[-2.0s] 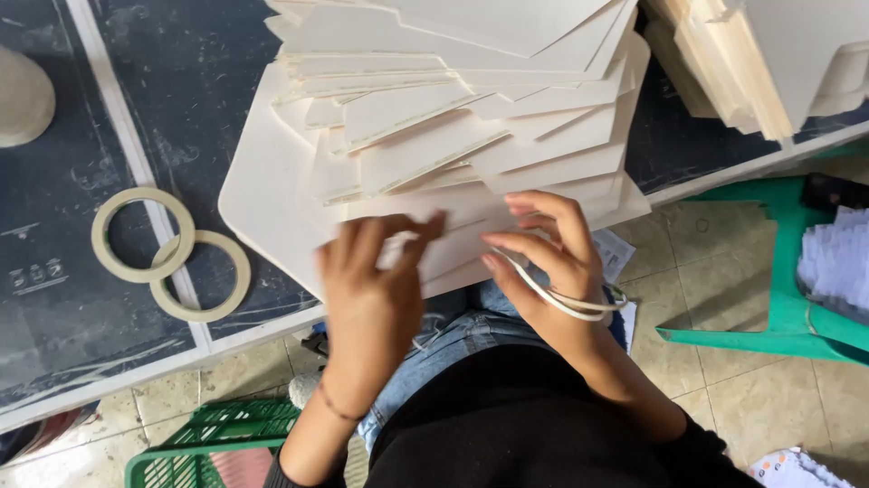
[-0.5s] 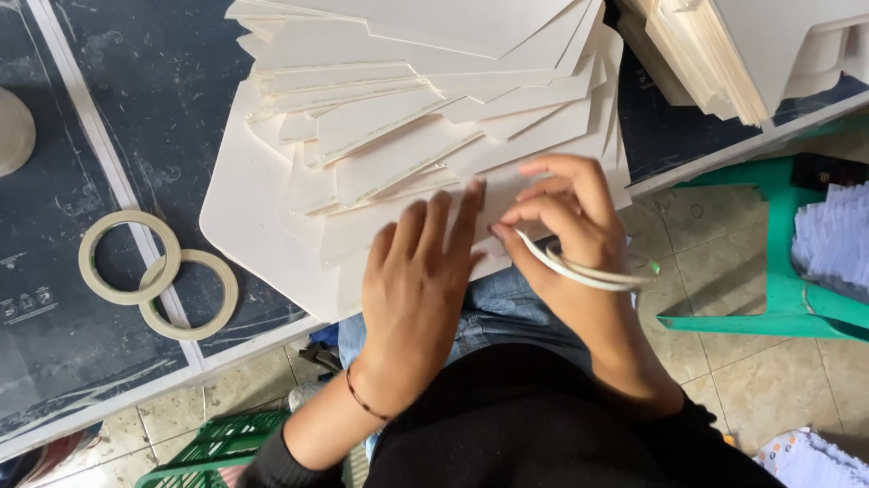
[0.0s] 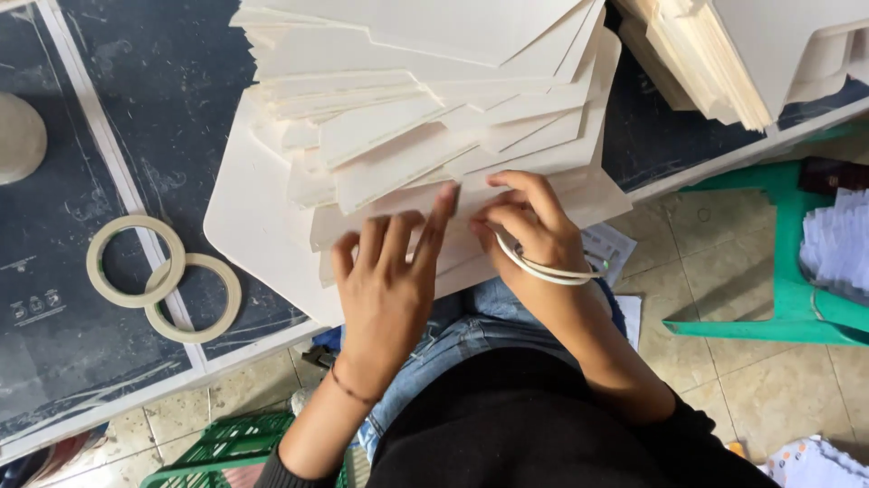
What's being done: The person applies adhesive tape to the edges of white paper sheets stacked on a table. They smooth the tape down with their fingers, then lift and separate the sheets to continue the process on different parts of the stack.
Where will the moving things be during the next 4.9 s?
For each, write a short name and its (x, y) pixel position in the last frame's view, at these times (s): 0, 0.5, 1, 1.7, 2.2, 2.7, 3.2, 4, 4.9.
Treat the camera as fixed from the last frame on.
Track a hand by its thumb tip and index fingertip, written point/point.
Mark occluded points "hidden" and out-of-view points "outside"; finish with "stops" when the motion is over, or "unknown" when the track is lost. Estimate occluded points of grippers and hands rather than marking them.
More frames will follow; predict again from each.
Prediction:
thin roll of white adhesive tape: (551, 263) (553, 313) (448, 325) (560, 267) (608, 277) (557, 264) (523, 303) (561, 266) (591, 251)
fanned stack of white paper sheets: (432, 108) (426, 129) (426, 129) (426, 129) (436, 100) (433, 124) (433, 124) (433, 124) (433, 112)
left hand: (407, 232)/(447, 186) (428, 258)/(452, 225) (334, 311)/(317, 264) (393, 283)/(366, 233) (421, 154)/(494, 104) (428, 258)/(447, 222) (340, 283)/(363, 234) (356, 310)/(320, 258) (498, 273)/(469, 175)
right hand: (475, 222)/(480, 219) (469, 262)/(472, 258) (366, 310)/(371, 305) (480, 245)/(495, 249) (514, 192)/(527, 196) (479, 216)/(482, 212) (441, 275)/(444, 269) (474, 244)/(490, 247) (487, 207)/(507, 214)

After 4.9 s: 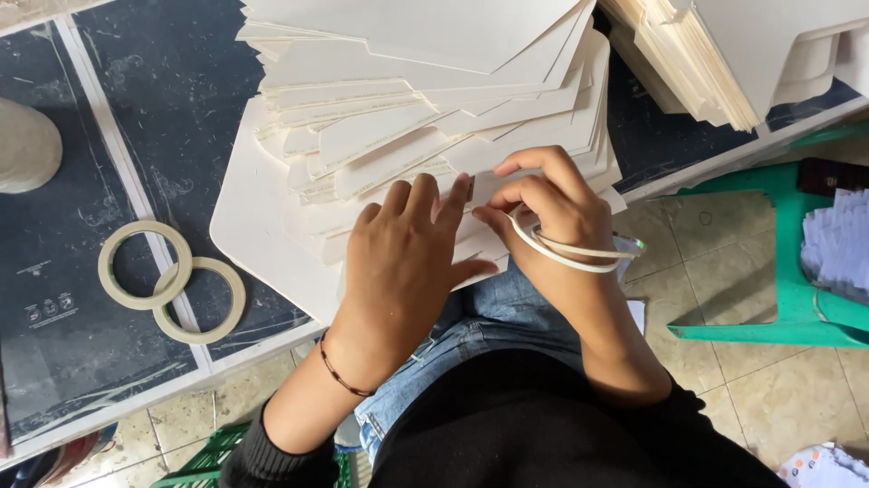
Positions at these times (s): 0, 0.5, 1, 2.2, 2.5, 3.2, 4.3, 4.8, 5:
thin roll of white adhesive tape: (578, 245) (551, 250) (552, 294) (560, 262) (553, 269) (544, 252) (454, 321) (550, 266) (569, 273)
left hand: (493, 271)/(462, 176) (412, 204)/(444, 163) (438, 232)/(457, 203) (365, 303)/(348, 259) (464, 272)/(450, 209) (401, 250)/(424, 220) (360, 305)/(325, 253) (404, 277)/(393, 225) (477, 266)/(457, 187)
right hand: (478, 205)/(498, 212) (485, 203)/(484, 199) (471, 245)/(477, 243) (478, 241)/(494, 244) (482, 234)/(496, 238) (469, 212)/(473, 196) (370, 303)/(375, 301) (475, 243)/(494, 245) (482, 230)/(501, 232)

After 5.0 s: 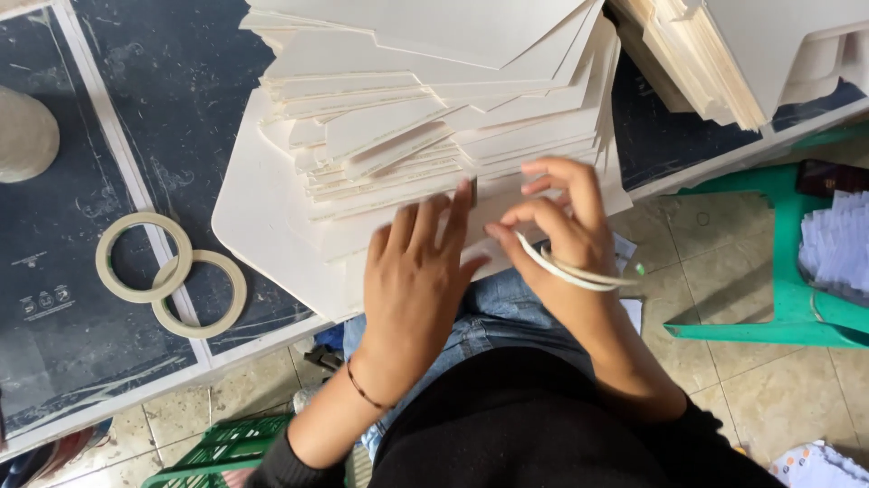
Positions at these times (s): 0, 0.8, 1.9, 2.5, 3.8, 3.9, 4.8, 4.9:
thin roll of white adhesive tape: (580, 268) (552, 258) (516, 281) (564, 264) (533, 279) (502, 292) (563, 253) (556, 254)
left hand: (484, 261)/(466, 180) (433, 245)/(454, 210) (362, 302)/(297, 237) (488, 264)/(468, 187) (359, 267)/(390, 219) (333, 275)/(340, 219) (366, 294)/(345, 234) (391, 281)/(378, 220)
right hand: (491, 224)/(511, 226) (475, 214)/(484, 210) (431, 263)/(446, 254) (488, 233)/(497, 233) (455, 248)/(453, 241) (426, 270)/(425, 265) (486, 235)/(499, 238) (485, 235)/(498, 239)

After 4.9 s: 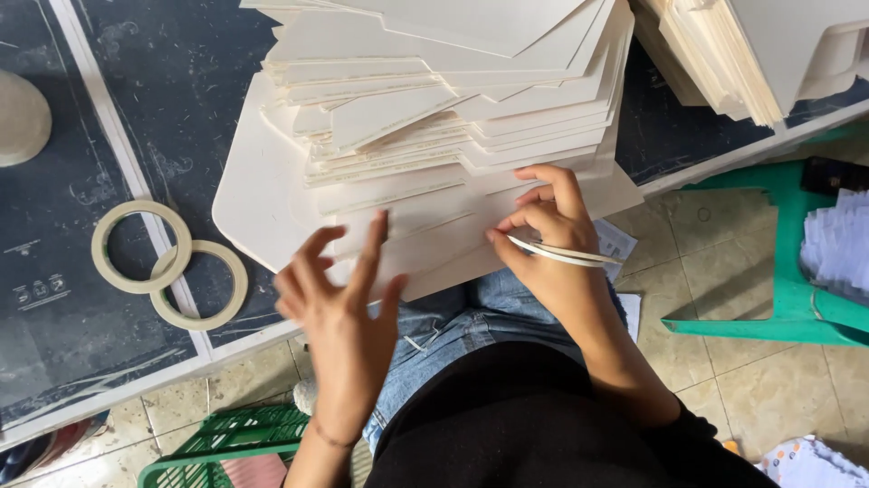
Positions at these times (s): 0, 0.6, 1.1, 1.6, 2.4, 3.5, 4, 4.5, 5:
thin roll of white adhesive tape: (563, 252) (577, 243) (611, 204) (603, 199) (562, 239) (438, 299) (547, 253) (581, 254) (565, 249)
fanned stack of white paper sheets: (443, 106) (446, 97) (450, 92) (450, 85) (444, 104) (444, 104) (444, 104) (443, 102) (443, 109)
left hand: (394, 277)/(382, 215) (413, 195)/(464, 140) (332, 223)/(398, 146) (359, 212)/(406, 139) (423, 229)/(448, 194) (339, 283)/(319, 228) (340, 280)/(324, 230) (416, 199)/(455, 145) (441, 248)/(465, 206)
right hand: (491, 231)/(504, 236) (494, 204)/(502, 202) (505, 162)/(523, 170) (501, 153)/(517, 164) (487, 193)/(488, 191) (360, 284)/(363, 283) (471, 235)/(486, 238) (498, 197)/(509, 202) (488, 208)/(495, 209)

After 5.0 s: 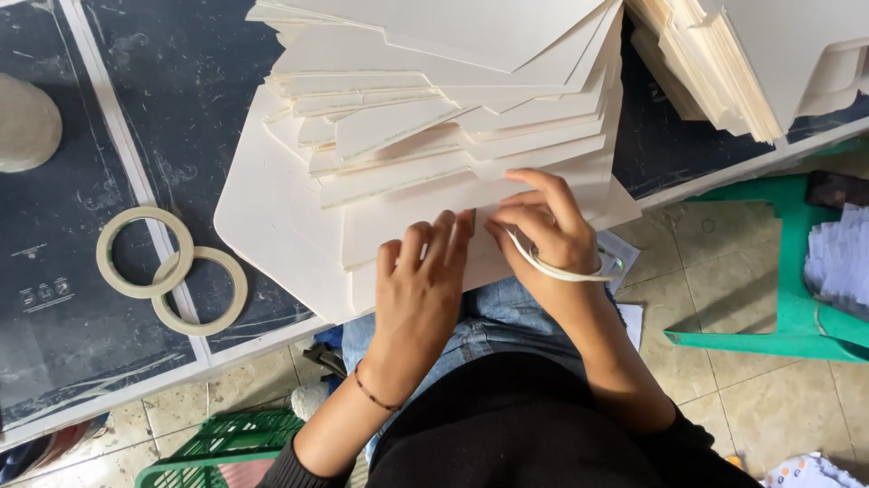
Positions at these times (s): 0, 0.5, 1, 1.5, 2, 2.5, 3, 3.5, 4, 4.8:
thin roll of white adhesive tape: (563, 260) (488, 304) (483, 316) (556, 270) (613, 276) (555, 266) (487, 310) (475, 316) (560, 269) (560, 252)
fanned stack of white paper sheets: (443, 111) (443, 111) (443, 111) (443, 111) (458, 83) (446, 124) (446, 124) (446, 124) (446, 124) (449, 112)
left hand: (441, 257)/(465, 217) (350, 283)/(349, 232) (367, 305)/(337, 251) (420, 274)/(411, 218) (441, 132)/(534, 85) (431, 261)/(456, 225) (355, 286)/(348, 234) (364, 303)/(305, 234) (367, 299)/(333, 238) (424, 230)/(453, 184)
right hand: (488, 219)/(494, 220) (417, 292)/(412, 285) (398, 290)/(404, 275) (489, 246)/(503, 249) (529, 190)/(540, 189) (479, 225)/(490, 223) (415, 287)/(416, 283) (394, 290)/(403, 271) (485, 250)/(499, 252) (492, 219)/(496, 212)

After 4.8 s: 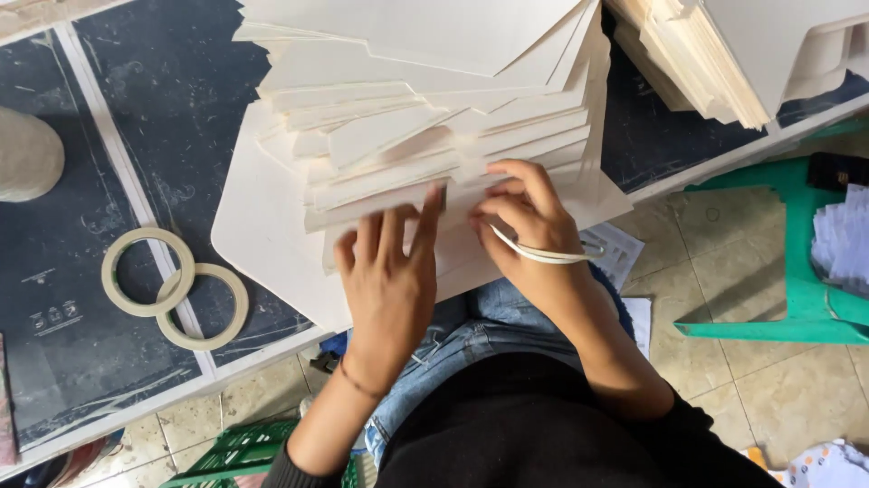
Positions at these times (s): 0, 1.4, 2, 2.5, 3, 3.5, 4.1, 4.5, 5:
thin roll of white adhesive tape: (547, 248) (477, 404) (471, 434) (466, 416) (449, 314) (457, 322) (550, 260) (587, 258) (547, 262)
fanned stack of white paper sheets: (429, 117) (425, 143) (425, 143) (425, 143) (425, 143) (425, 143) (425, 143) (431, 116) (428, 130)
left hand: (412, 233)/(436, 187) (434, 342)/(469, 298) (463, 376)/(498, 315) (445, 361)/(458, 286) (349, 309)/(303, 252) (360, 307)/(308, 249) (428, 276)/(394, 209) (404, 166)/(461, 99) (408, 270)/(434, 229)
right hand: (478, 219)/(481, 213) outside/(387, 459) outside outside (373, 318)/(375, 318) (379, 297)/(376, 265) (477, 246)/(493, 248) (487, 192)/(506, 203) (474, 224)/(475, 219)

